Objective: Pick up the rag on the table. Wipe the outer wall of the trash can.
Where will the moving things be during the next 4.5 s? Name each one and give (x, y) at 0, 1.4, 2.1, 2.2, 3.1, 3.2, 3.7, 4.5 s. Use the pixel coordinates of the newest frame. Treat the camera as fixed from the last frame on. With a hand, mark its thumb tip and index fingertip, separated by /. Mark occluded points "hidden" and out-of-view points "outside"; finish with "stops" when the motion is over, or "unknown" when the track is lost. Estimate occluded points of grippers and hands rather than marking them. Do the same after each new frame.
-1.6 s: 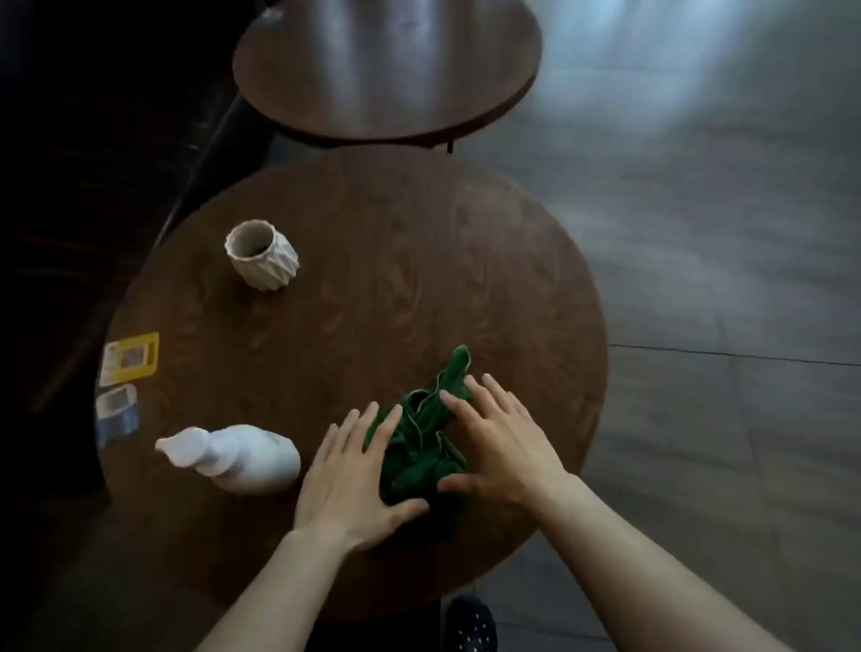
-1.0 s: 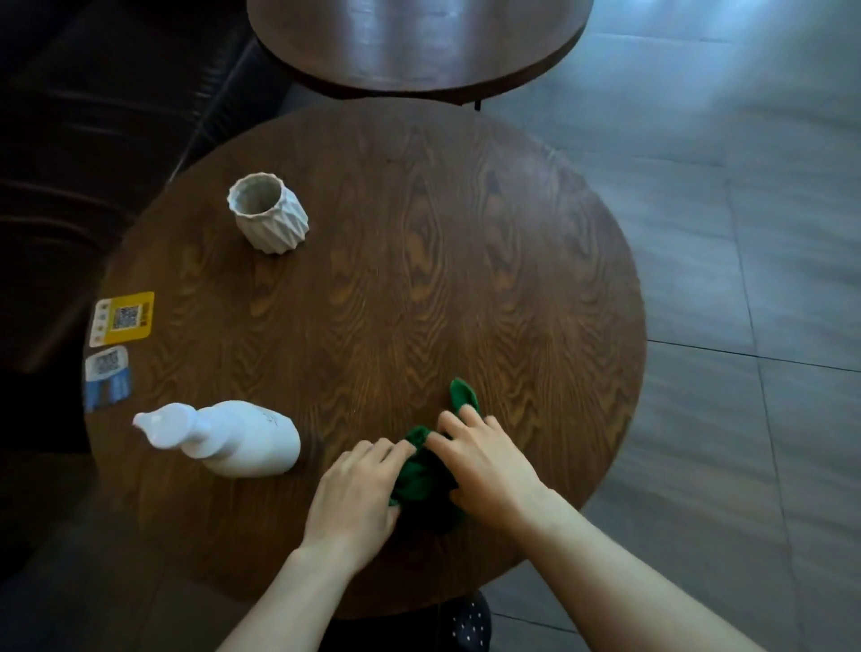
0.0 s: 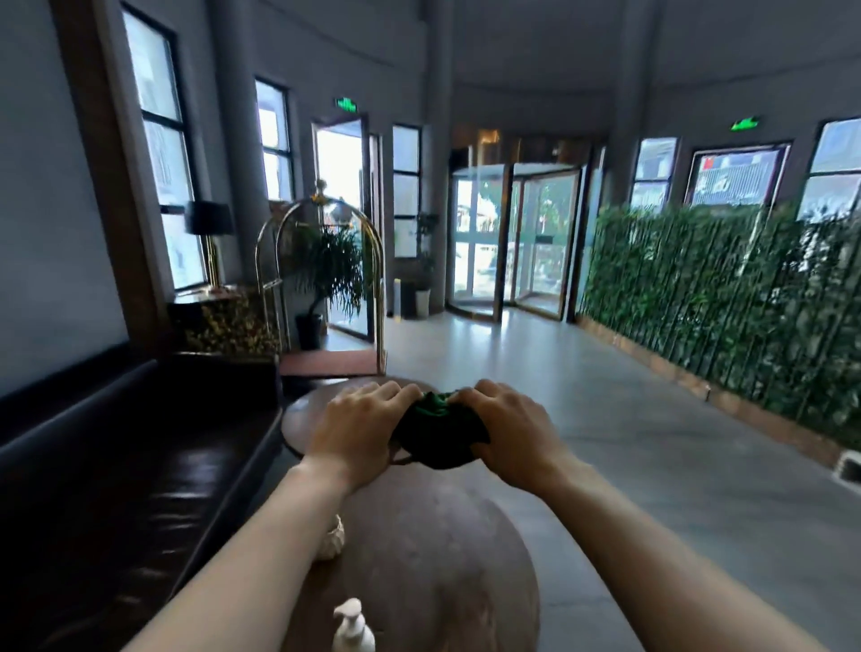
green rag: (440, 429) (478, 546) outside outside outside outside outside outside
left hand: (405, 433)/(420, 392) (449, 558)/(455, 507) outside outside outside outside outside outside
right hand: (466, 434)/(449, 394) (509, 549)/(487, 507) outside outside outside outside outside outside

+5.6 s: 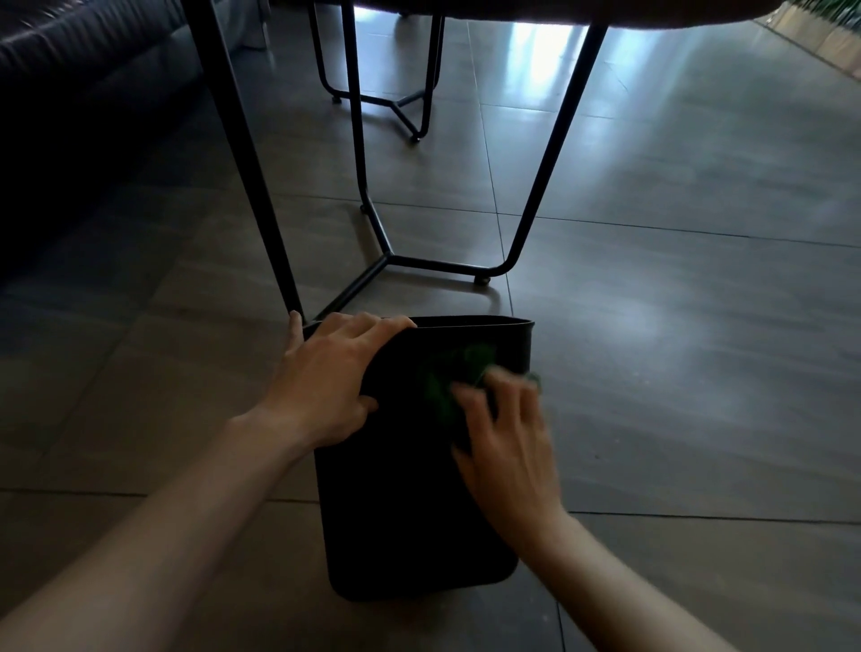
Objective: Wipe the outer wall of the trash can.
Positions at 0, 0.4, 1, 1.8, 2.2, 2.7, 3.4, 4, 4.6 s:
green rag: (464, 383) (456, 349) (675, 392) (569, 460) (504, 369) (402, 450) (437, 510) (445, 443) (449, 358)
black trash can: (420, 457) (418, 458) (408, 472) (433, 479) (420, 467) (404, 450) stops
left hand: (382, 400)/(412, 312) (385, 396)/(417, 313) (352, 410)/(388, 335) (352, 371)/(381, 317) (399, 369)/(422, 300) (366, 358)/(390, 299) (364, 355)/(383, 294) stops
right hand: (455, 431)/(464, 389) (459, 387)/(470, 348) (701, 318)/(671, 351) (488, 363)/(493, 348) (468, 330)/(489, 273) (359, 545)/(328, 517) (426, 591)/(372, 574) (419, 506)/(386, 480) (426, 402)/(413, 353)

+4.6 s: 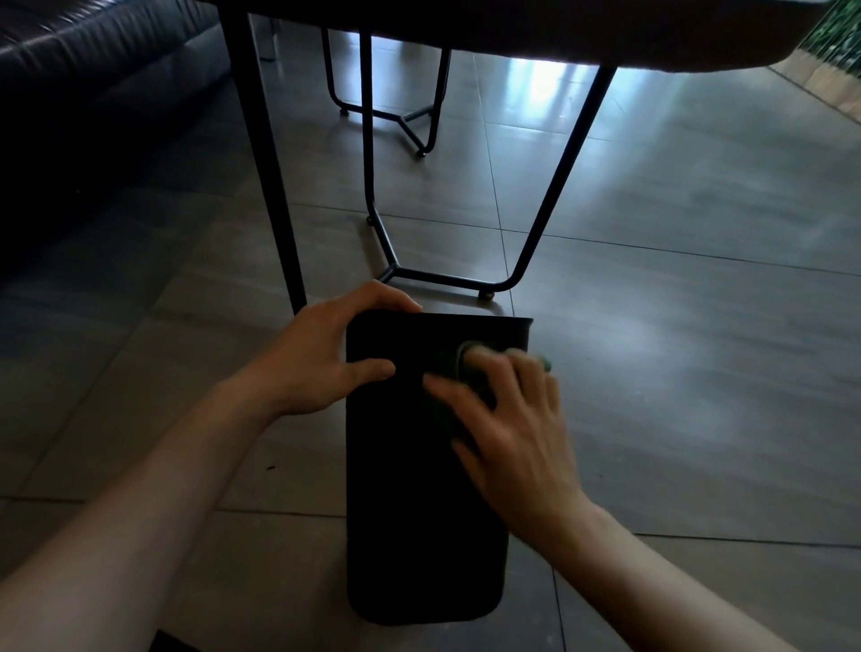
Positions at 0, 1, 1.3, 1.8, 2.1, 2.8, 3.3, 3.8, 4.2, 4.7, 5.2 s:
green rag: (471, 376) (515, 541) (646, 388) (532, 418) (545, 452) (491, 390) (418, 453) (455, 418) (446, 370) (459, 354) (457, 353)
black trash can: (430, 467) (431, 469) (396, 472) (371, 468) (398, 465) (431, 439) (444, 438) stops
left hand: (391, 368)/(414, 309) (390, 370)/(412, 311) (336, 372)/(357, 312) (307, 362)/(308, 322) (294, 344)/(323, 307) (384, 367)/(419, 336) (382, 363)/(418, 335) (387, 362)/(420, 331) stops
right hand: (446, 420)/(436, 371) (503, 561)/(485, 528) (624, 329)/(634, 326) (487, 368)/(480, 359) (481, 373)/(483, 364) (461, 368)/(470, 322) (383, 530)/(350, 483) (397, 472)/(379, 438) (420, 411)/(416, 372) (430, 387)/(432, 350) (431, 388)/(435, 350)

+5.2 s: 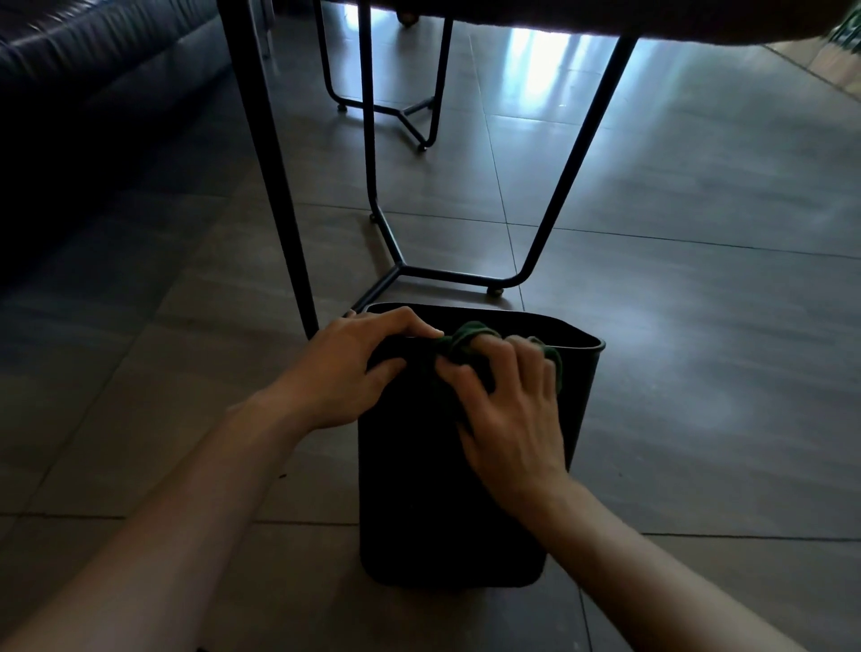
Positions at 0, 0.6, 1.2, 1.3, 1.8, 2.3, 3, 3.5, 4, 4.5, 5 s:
green rag: (478, 356) (491, 404) (474, 485) (479, 479) (482, 480) (754, 395) (585, 407) (554, 403) (447, 407) (453, 349) (451, 354)
black trash can: (467, 444) (471, 444) (472, 445) (470, 446) (472, 444) (432, 444) (403, 472) (416, 454) (414, 453) stops
left hand: (405, 362)/(439, 335) (405, 360)/(438, 332) (405, 363)/(437, 332) (405, 361)/(438, 332) (407, 361)/(441, 333) (328, 358)/(355, 337) (286, 354)/(304, 338) (401, 353)/(420, 297) (389, 343)/(409, 289) (380, 345)/(398, 289) (383, 349)/(400, 292)
right hand: (451, 394)/(454, 354) (433, 457)/(418, 429) (440, 547)/(415, 530) (447, 532)/(425, 514) (452, 538)/(433, 512) (771, 315)/(701, 354) (534, 363)/(527, 360) (500, 324)/(504, 313) (390, 499)/(377, 432) (416, 383)/(418, 340) (414, 391)/(417, 357)

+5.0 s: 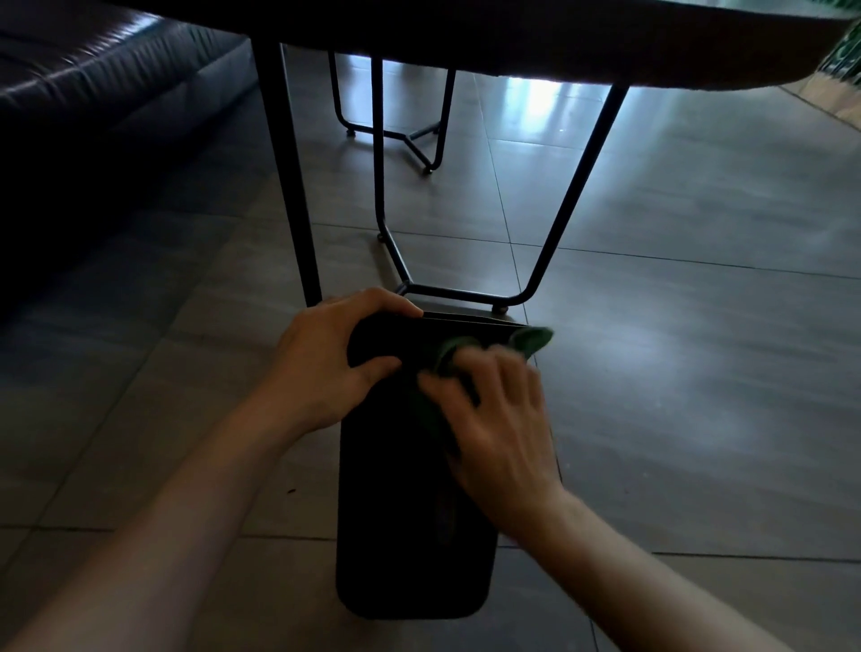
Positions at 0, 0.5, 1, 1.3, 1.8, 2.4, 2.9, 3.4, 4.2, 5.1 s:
green rag: (464, 370) (468, 370) (474, 365) (480, 436) (468, 438) (463, 351) (472, 345) (605, 455) (545, 444) (456, 536)
black trash can: (424, 465) (426, 463) (431, 462) (428, 460) (421, 462) (421, 462) (425, 462) (418, 470) (416, 461) (471, 464)
left hand: (400, 365)/(417, 310) (404, 359)/(422, 308) (410, 359)/(433, 308) (405, 362)/(422, 308) (394, 365)/(410, 312) (395, 366)/(414, 311) (391, 368)/(409, 313) (387, 373)/(406, 321) (308, 328)/(334, 294) (413, 397)/(437, 360)
right hand: (429, 405)/(432, 372) (431, 407)/(441, 381) (431, 394)/(445, 365) (434, 487)/(431, 468) (432, 486)/(431, 466) (433, 371)/(454, 341) (447, 362)/(469, 333) (586, 419)/(587, 419) (482, 379)/(494, 362) (443, 603)/(410, 583)

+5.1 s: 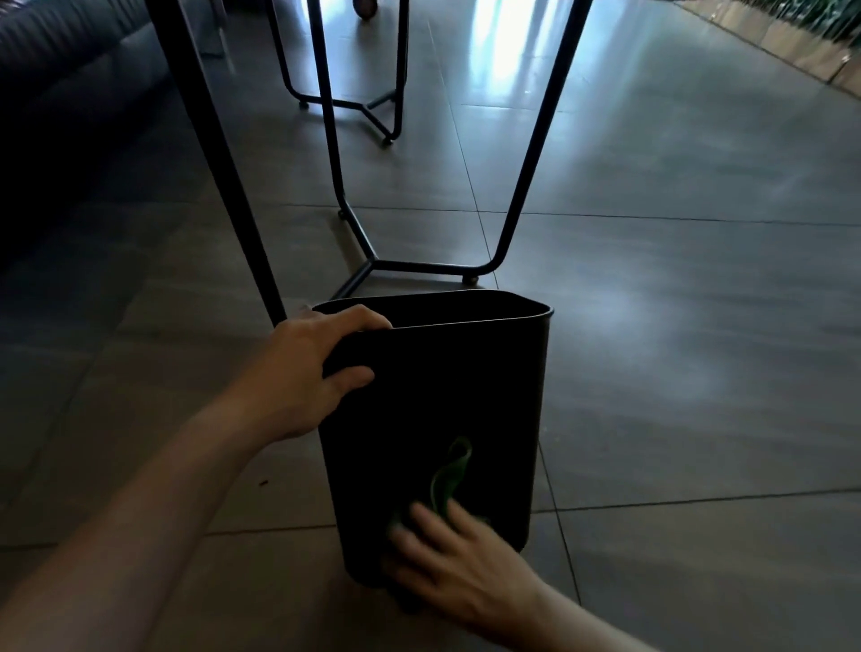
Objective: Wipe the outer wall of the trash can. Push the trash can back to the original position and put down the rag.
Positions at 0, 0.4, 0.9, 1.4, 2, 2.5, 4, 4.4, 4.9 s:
green rag: (430, 511) (500, 363) (609, 383) (535, 450) (548, 453) (609, 401) (545, 317) (586, 216) hidden
black trash can: (435, 437) (439, 430) (399, 437) (371, 451) (413, 442) (450, 452) (403, 336) (403, 336) hidden
left hand: (370, 374)/(390, 332) (362, 370)/(383, 330) (287, 415)/(292, 363) (229, 452)/(244, 395) (300, 420)/(309, 381) (378, 441)/(396, 402) (490, 222)/(565, 261) (601, 265)/(587, 184) unknown
right hand: (421, 578)/(386, 562) (495, 376)/(507, 341) (604, 350)/(607, 336) (533, 421)/(530, 407) (545, 414)/(544, 408) (562, 375)/(576, 374) (565, 300)/(510, 259) (622, 269)/(630, 184) unknown

